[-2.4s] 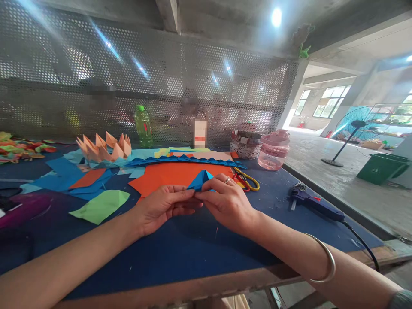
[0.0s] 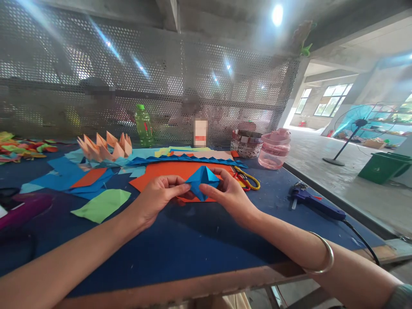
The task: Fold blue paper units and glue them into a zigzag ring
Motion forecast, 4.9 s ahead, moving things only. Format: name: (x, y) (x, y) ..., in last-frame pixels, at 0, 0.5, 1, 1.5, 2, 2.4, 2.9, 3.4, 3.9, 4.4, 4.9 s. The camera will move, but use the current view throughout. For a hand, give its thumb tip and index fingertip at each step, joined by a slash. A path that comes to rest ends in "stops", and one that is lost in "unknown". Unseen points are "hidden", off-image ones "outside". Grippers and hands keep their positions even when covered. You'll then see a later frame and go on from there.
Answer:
left hand: (195, 186)/(192, 193) (193, 182)/(192, 188) (200, 194)/(199, 196) (196, 189)/(194, 192) (197, 188)/(195, 196) (199, 194)/(197, 197) (200, 194)/(203, 196) (202, 195)/(204, 200) (200, 195)/(201, 199) (196, 192)/(200, 195) (196, 191)/(200, 197)
right hand: (202, 185)/(206, 173) (203, 193)/(205, 176) (201, 191)/(206, 175) (207, 187)/(205, 185) (205, 194)/(203, 194) (204, 192)/(203, 191) (204, 194)/(199, 192) (202, 196)/(201, 192) (205, 194)/(201, 194) (205, 193)/(197, 194) (205, 196)/(196, 199)

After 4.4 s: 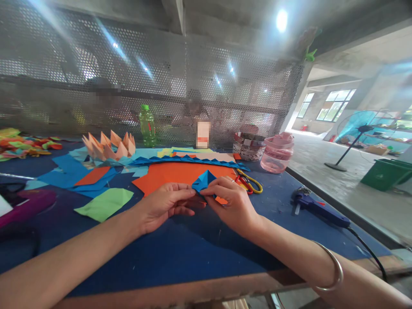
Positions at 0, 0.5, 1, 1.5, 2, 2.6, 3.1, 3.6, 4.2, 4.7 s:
left hand: (199, 194)/(203, 197) (199, 192)/(203, 199) (202, 194)/(203, 199) (196, 184)/(196, 190) (201, 187)/(201, 195) (202, 190)/(202, 198) (200, 186)/(201, 198) (198, 180)/(203, 196) (203, 193)/(203, 196) (200, 190)/(198, 190)
right hand: (208, 195)/(200, 196) (208, 198)/(199, 200) (207, 199)/(198, 200) (209, 201)/(197, 196) (201, 191)/(211, 174) (203, 195)/(211, 176) (203, 195)/(210, 178) (204, 194)/(209, 183) (213, 182)/(213, 175) (210, 192)/(205, 183)

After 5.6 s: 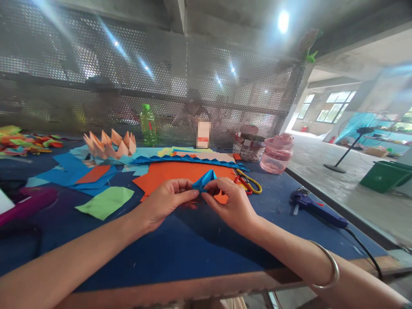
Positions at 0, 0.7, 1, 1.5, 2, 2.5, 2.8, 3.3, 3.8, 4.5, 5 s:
left hand: (203, 193)/(202, 196) (199, 189)/(205, 193) (198, 189)/(204, 192) (198, 189)/(202, 193) (197, 184)/(198, 189) (201, 188)/(198, 195) (203, 188)/(200, 194) (194, 178)/(198, 187) (205, 189)/(200, 194) (200, 186)/(200, 188) (203, 192)/(206, 192)
right hand: (206, 195)/(206, 194) (209, 192)/(200, 191) (209, 193)/(198, 193) (209, 196)/(198, 196) (215, 191)/(209, 174) (200, 193)/(213, 171) (202, 192)/(213, 173) (205, 191)/(213, 176) (203, 194)/(212, 176) (205, 187)/(208, 178) (207, 188)/(211, 174)

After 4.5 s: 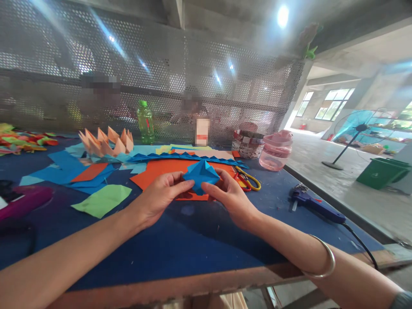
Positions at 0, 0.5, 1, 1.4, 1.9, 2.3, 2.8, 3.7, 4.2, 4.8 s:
left hand: (199, 183)/(199, 185) (202, 189)/(204, 189) (200, 189)/(198, 193) (200, 187)/(202, 188) (203, 192)/(205, 188) (200, 190)/(201, 192) (197, 189)/(201, 192) (196, 187)/(203, 189) (198, 189)/(202, 189) (196, 180)/(195, 183)
right hand: (204, 184)/(207, 175) (206, 185)/(209, 171) (212, 183)/(215, 166) (204, 190)/(204, 184) (206, 190)/(204, 189) (207, 189)/(203, 189) (207, 190)/(199, 190) (207, 192)/(200, 192) (206, 192)/(199, 193) (208, 183)/(217, 161)

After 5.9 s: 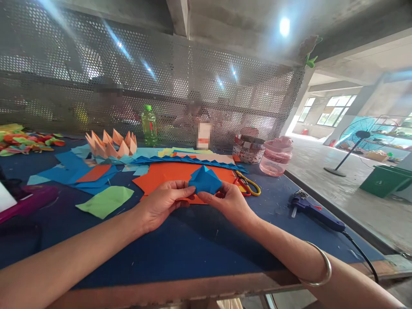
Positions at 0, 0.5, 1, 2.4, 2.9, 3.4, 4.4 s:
blue folded paper unit: (205, 180) (199, 176) (198, 179) (194, 191) (200, 183) stops
left hand: (199, 189)/(199, 192) (195, 183)/(194, 186) (201, 191)/(201, 190) (196, 183)/(193, 184) (196, 179)/(195, 189) (194, 180)/(196, 186) (196, 187)/(197, 186)
right hand: (200, 195)/(205, 198) (202, 194)/(204, 196) (200, 199)/(203, 204) (200, 198)/(203, 200) (209, 184)/(207, 185) (202, 193)/(202, 175) (205, 189)/(210, 185)

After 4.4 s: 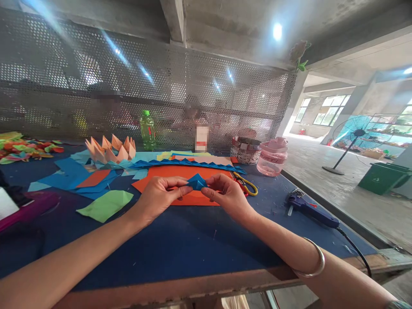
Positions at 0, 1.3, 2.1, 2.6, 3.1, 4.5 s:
blue folded paper unit: (197, 182) (196, 191) (196, 191) (196, 191) (197, 189) (201, 194)
left hand: (194, 188)/(195, 188) (196, 190)/(194, 190) (194, 194)/(191, 202) (194, 194)/(191, 202) (194, 189)/(193, 200) (197, 199)/(194, 205)
right hand: (202, 190)/(207, 186) (203, 193)/(200, 191) (205, 193)/(200, 193) (205, 193)/(200, 192) (206, 191)/(202, 191) (202, 202)/(201, 182)

